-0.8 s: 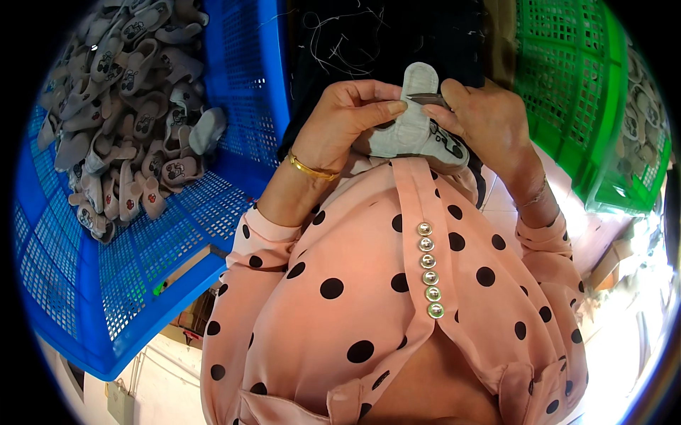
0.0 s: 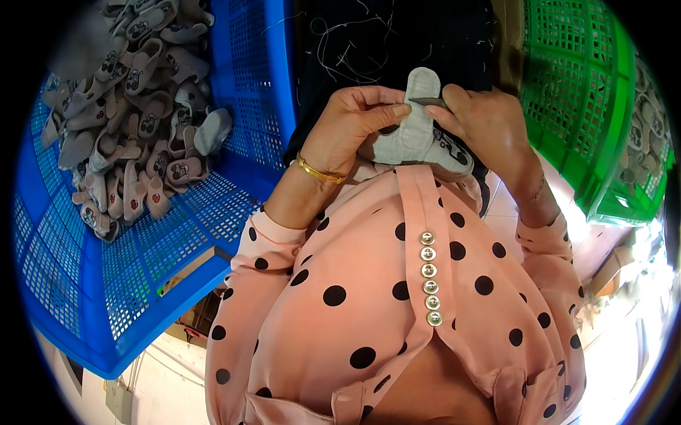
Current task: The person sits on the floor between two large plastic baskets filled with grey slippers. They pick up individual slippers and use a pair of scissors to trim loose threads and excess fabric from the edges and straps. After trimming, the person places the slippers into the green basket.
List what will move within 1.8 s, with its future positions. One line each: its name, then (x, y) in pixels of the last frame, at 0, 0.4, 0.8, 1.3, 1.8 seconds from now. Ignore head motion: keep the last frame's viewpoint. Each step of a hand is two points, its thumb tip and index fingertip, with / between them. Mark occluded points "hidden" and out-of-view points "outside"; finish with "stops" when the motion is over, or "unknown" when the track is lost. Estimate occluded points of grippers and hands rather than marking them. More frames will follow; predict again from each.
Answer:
small metal thread scissors: (434, 103) (463, 81) (467, 84) (462, 109) (454, 111)
left hand: (404, 109)/(412, 102) (413, 117)/(415, 107) (399, 86)/(391, 56) (419, 97)/(416, 105) (415, 99)/(415, 108)
right hand: (426, 113)/(461, 112) (438, 86)/(438, 92) (446, 89)/(438, 110) (454, 126)/(491, 123) (451, 125)/(486, 125)

